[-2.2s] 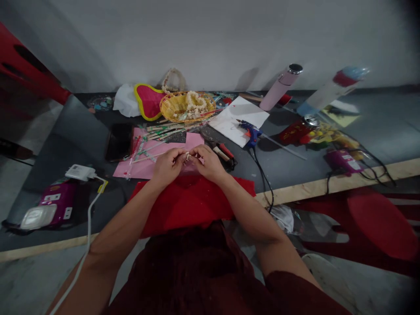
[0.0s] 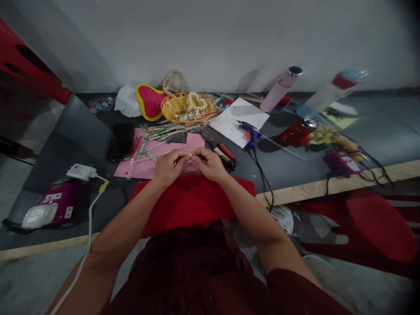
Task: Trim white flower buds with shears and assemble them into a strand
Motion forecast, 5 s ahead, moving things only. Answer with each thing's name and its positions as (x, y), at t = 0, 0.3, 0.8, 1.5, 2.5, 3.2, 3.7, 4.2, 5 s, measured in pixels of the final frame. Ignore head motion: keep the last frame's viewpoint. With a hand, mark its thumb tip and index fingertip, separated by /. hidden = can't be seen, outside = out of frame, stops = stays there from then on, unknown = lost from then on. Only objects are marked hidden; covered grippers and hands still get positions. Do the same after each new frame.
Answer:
metal pruning shears: (218, 151) (218, 151) (218, 151) (218, 151) (213, 144) (221, 137) (223, 131) (194, 148) (192, 149)
small white flower bud sprig: (190, 156) (190, 156) (189, 155) (189, 155) (184, 154) (183, 153) (181, 148) (175, 147) (173, 148)
left hand: (187, 157)/(189, 156) (187, 157)/(189, 156) (187, 157)/(189, 155) (187, 158)/(189, 155) (185, 156)/(186, 153) (184, 155)/(185, 153) (181, 150)/(182, 148) (177, 146)/(178, 148) (178, 149)/(181, 150)
right hand: (192, 157)/(191, 158) (192, 157)/(191, 158) (192, 157)/(191, 158) (192, 157)/(191, 158) (212, 147)/(210, 146) (219, 139)/(219, 144) (214, 148)/(215, 142) (205, 162)/(197, 153) (205, 164)/(196, 154)

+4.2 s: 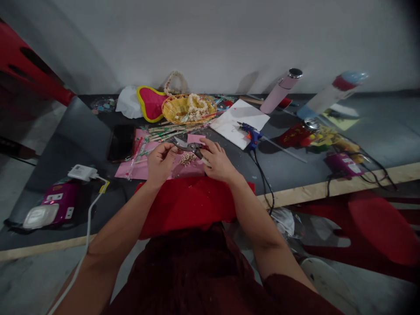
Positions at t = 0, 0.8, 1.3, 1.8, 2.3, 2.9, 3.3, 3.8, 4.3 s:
left hand: (177, 147)/(178, 149) (179, 150)/(182, 151) (180, 151)/(182, 152) (177, 150)/(180, 153) (178, 152)/(180, 155) (178, 151)/(179, 155) (179, 153)/(182, 158) (178, 151)/(180, 155) (178, 152)/(182, 152)
right hand: (206, 163)/(197, 154) (205, 165)/(196, 156) (201, 162)/(198, 144) stops

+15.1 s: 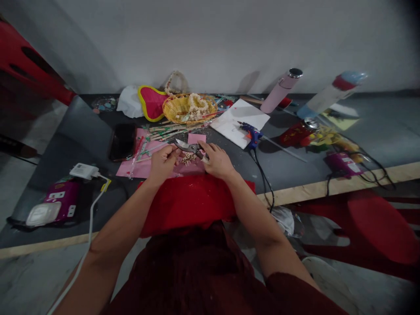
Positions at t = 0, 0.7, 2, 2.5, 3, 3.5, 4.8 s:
metal pruning shears: (195, 150) (194, 148) (209, 147) (210, 138) (196, 145) (192, 147) (192, 148)
small white flower bud sprig: (177, 149) (176, 148) (184, 150) (187, 153) (175, 144) (174, 147) (174, 148)
left hand: (180, 150)/(183, 155) (179, 150)/(182, 158) (184, 152)/(186, 155) (186, 156)/(188, 154) (175, 144)/(177, 145) (181, 148)/(182, 152) (180, 149)/(181, 155)
right hand: (201, 160)/(198, 142) (200, 159)/(197, 141) (208, 155)/(215, 145) (206, 149)/(212, 148) (201, 160)/(198, 149) (198, 162)/(195, 150) (197, 160)/(198, 142)

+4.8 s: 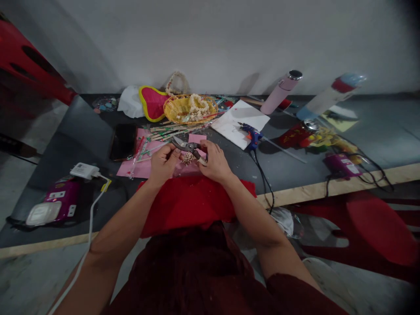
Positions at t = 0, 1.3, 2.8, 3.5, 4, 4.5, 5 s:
small white flower bud sprig: (176, 148) (181, 155) (181, 149) stops
left hand: (182, 149)/(182, 155) (186, 157)/(184, 161) (182, 151)/(184, 153) stops

